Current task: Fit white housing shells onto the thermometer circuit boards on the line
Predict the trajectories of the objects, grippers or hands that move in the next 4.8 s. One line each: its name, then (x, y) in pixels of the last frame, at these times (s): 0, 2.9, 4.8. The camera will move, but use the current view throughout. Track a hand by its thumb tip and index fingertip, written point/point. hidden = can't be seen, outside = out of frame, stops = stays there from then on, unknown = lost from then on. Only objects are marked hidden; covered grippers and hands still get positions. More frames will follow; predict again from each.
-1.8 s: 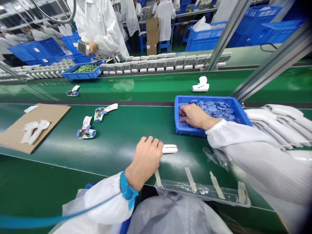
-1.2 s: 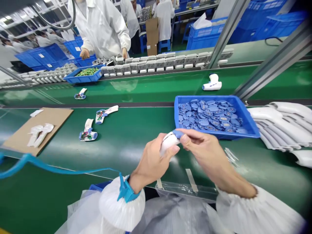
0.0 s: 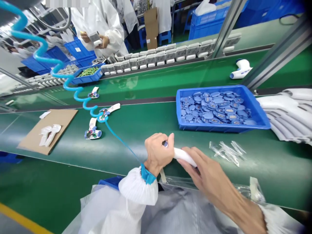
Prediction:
white thermometer body: (179, 154) (179, 88) (179, 88)
thermometer half with circuit board: (94, 94) (171, 151) (172, 159)
left hand: (173, 134)/(166, 148) (177, 154)/(170, 150) (177, 160)/(182, 155)

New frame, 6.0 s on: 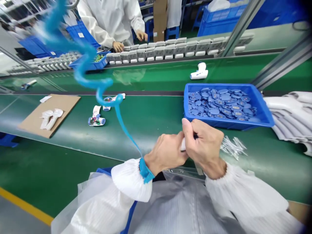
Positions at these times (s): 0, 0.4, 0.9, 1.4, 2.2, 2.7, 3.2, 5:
thermometer half with circuit board: (184, 144) (182, 139) (167, 121) (182, 112) (198, 115) (201, 116) (201, 125) (170, 127)
white housing shell: (184, 145) (181, 141) (167, 122) (182, 112) (198, 116) (201, 116) (200, 126) (170, 128)
small blue oval cover: hidden hidden hidden (197, 109) (198, 120) (199, 118) (196, 120) hidden
left hand: (187, 149)/(185, 141) (188, 149)/(180, 144) (155, 130)/(157, 128) (180, 127)/(177, 128) (190, 129)/(187, 121) (189, 127)/(190, 124) (188, 125)/(189, 126) (160, 114)/(155, 124)
right hand: (185, 120)/(193, 141) (181, 118)/(183, 134) (192, 94)/(190, 92) (198, 108)/(193, 104) (199, 121)/(193, 117) (201, 122)/(196, 118) (197, 122)/(196, 118) (171, 136)/(169, 133)

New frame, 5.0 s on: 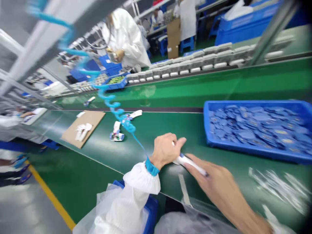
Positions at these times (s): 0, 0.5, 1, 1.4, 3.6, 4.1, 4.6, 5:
thermometer half with circuit board: (185, 161) (143, 90) stops
thermometer half with circuit board: (131, 116) (131, 116) (149, 117) (198, 158) (205, 177) (201, 169) (201, 175) (205, 177)
white housing shell: (185, 162) (143, 90) stops
white housing shell: hidden hidden hidden hidden hidden hidden (226, 187) (209, 182)
left hand: (175, 134)/(170, 145) (129, 95)/(127, 98) (149, 125)/(148, 121) (197, 164)/(196, 161) (205, 175)/(204, 173) (198, 167)/(200, 166) (193, 158)/(209, 170) (217, 189)/(209, 175)

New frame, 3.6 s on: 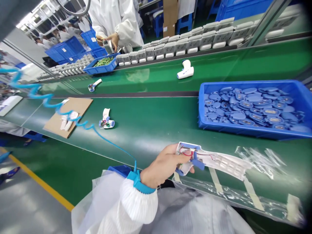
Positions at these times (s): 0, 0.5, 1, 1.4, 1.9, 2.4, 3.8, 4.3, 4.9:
thermometer half with circuit board: (200, 159) (196, 152) (194, 157) (198, 159) (200, 162) (201, 157) (202, 141) (208, 144) (203, 155)
white housing shell: hidden hidden (220, 168) (203, 164) (199, 164) (199, 159) (202, 143) (210, 146) (205, 157)
left hand: (200, 157)/(199, 155) (193, 150)/(194, 149) (189, 142)/(203, 152) (211, 169)/(203, 158) (217, 176)/(214, 174) (215, 173)/(206, 158) (216, 150)/(205, 143) (218, 152)/(211, 148) (195, 134)/(185, 150)

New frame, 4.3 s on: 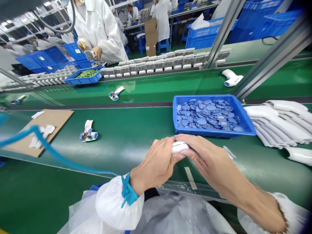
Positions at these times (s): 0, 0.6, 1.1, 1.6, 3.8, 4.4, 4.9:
thermometer half with circuit board: (178, 147) (177, 157) (161, 146) (159, 152) (148, 83) stops
thermometer half with circuit board: (116, 94) (116, 94) (116, 94) (116, 94) (163, 93) (179, 159) (172, 149)
white housing shell: (179, 149) (178, 158) (162, 149) (161, 155) (148, 83) stops
left hand: (184, 153)/(182, 150) (169, 139)/(162, 154) (144, 127)/(153, 141) (150, 124)/(154, 139) (167, 96)/(160, 91) (179, 162)/(179, 147) (180, 160)/(167, 147)
right hand: (187, 150)/(175, 143) (186, 163)/(188, 158) (175, 150)/(178, 165) (165, 160)/(172, 167) unknown

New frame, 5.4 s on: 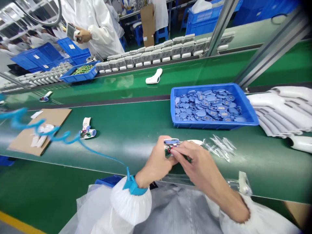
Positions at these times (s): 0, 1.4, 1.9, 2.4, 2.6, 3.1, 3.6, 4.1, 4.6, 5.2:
thermometer half with circuit board: (175, 146) (181, 149) (175, 147) (185, 148) (184, 151) (169, 158) (168, 150) (166, 152) (157, 136) (166, 140)
white housing shell: hidden hidden (180, 158) (184, 154) (183, 157) (167, 161) (166, 152) (164, 154) (156, 136) (165, 141)
left hand: (183, 157)/(174, 143) (176, 141)/(178, 145) (182, 156)/(178, 145) (179, 158)/(176, 141) (179, 159)/(176, 143) (178, 164)/(176, 157) (175, 157)/(170, 149) (173, 157)/(167, 152) (153, 140)/(151, 138) (171, 143)/(171, 139)

